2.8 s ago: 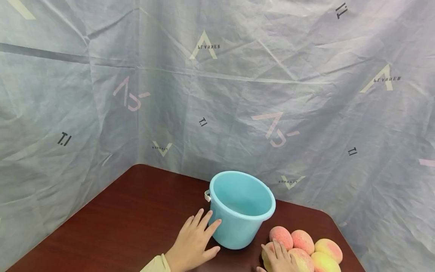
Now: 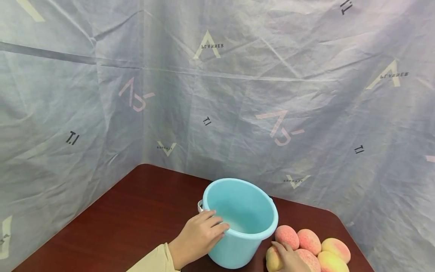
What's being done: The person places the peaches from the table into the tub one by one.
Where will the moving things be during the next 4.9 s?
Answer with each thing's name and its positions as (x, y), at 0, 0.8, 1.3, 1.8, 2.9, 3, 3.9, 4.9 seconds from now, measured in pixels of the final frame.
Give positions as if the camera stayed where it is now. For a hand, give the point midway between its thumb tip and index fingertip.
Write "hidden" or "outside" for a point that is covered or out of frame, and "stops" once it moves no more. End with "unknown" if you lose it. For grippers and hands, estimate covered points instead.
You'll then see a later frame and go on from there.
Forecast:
yellow peach with pink blush: hidden hidden (286, 250) (286, 246) (291, 224) (291, 222) (291, 210) (274, 205)

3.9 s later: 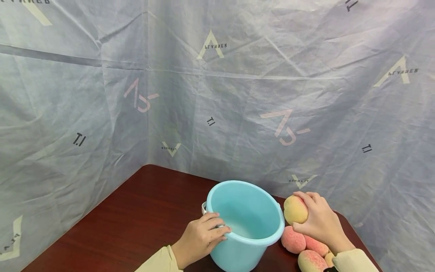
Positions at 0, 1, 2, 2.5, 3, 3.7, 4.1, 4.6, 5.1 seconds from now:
yellow peach with pink blush: (297, 211) (279, 205) (258, 209) (245, 207) (248, 209) (247, 214) (247, 217) (248, 216) (248, 210)
right hand: (295, 209) (274, 204) (254, 207) (243, 207) (246, 208) (244, 215) (243, 218) (243, 218) (242, 211)

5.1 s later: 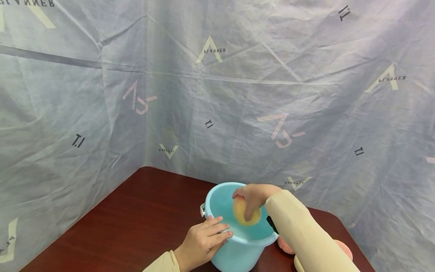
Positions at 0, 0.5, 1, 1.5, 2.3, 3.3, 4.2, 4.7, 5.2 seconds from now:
yellow peach with pink blush: (247, 210) (242, 221) (241, 236) hidden hidden hidden hidden hidden hidden
pale yellow and pink peach: (300, 264) (300, 264) (300, 264) (300, 264) (300, 264) (300, 264) (300, 264) (300, 264) (306, 256)
right hand: (240, 211) (239, 206) (242, 206) (252, 207) (278, 214) (291, 222) (286, 241) (293, 252) (304, 261)

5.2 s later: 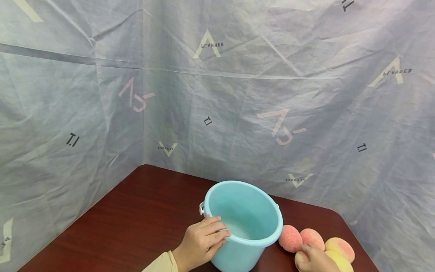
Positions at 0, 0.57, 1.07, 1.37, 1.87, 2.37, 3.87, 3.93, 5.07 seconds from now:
pale yellow and pink peach: (308, 261) (308, 261) (307, 259) (310, 251) (311, 243) (310, 231) (283, 200) (281, 200) (251, 198)
right hand: (305, 260) (295, 263) (296, 256) (299, 247) (302, 238) (301, 229) (274, 199) (272, 199) (241, 199)

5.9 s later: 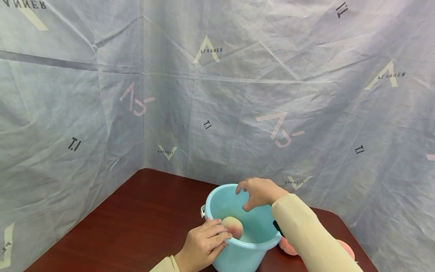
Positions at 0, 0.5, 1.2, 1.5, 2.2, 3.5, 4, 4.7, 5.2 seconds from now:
left hand: (231, 240) (231, 241) (231, 241) (231, 241) (229, 240) (241, 248) (240, 244) (236, 234) (235, 233)
right hand: (241, 203) (245, 204) (253, 205) (257, 206) (272, 208) (292, 227) (289, 237) (284, 239) (279, 251)

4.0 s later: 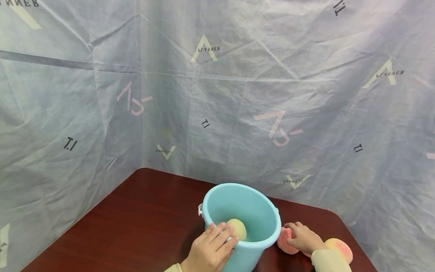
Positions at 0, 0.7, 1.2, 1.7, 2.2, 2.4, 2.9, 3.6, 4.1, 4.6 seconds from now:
pink peach: (288, 240) (287, 240) (284, 252) (283, 253) (283, 251) (282, 252) (282, 253) (291, 225) (293, 212) (287, 200)
left hand: (237, 244) (233, 234) stops
right hand: (287, 236) (282, 238) (277, 250) (277, 250) (277, 251) (277, 250) (277, 250) (287, 224) (289, 210) (283, 198)

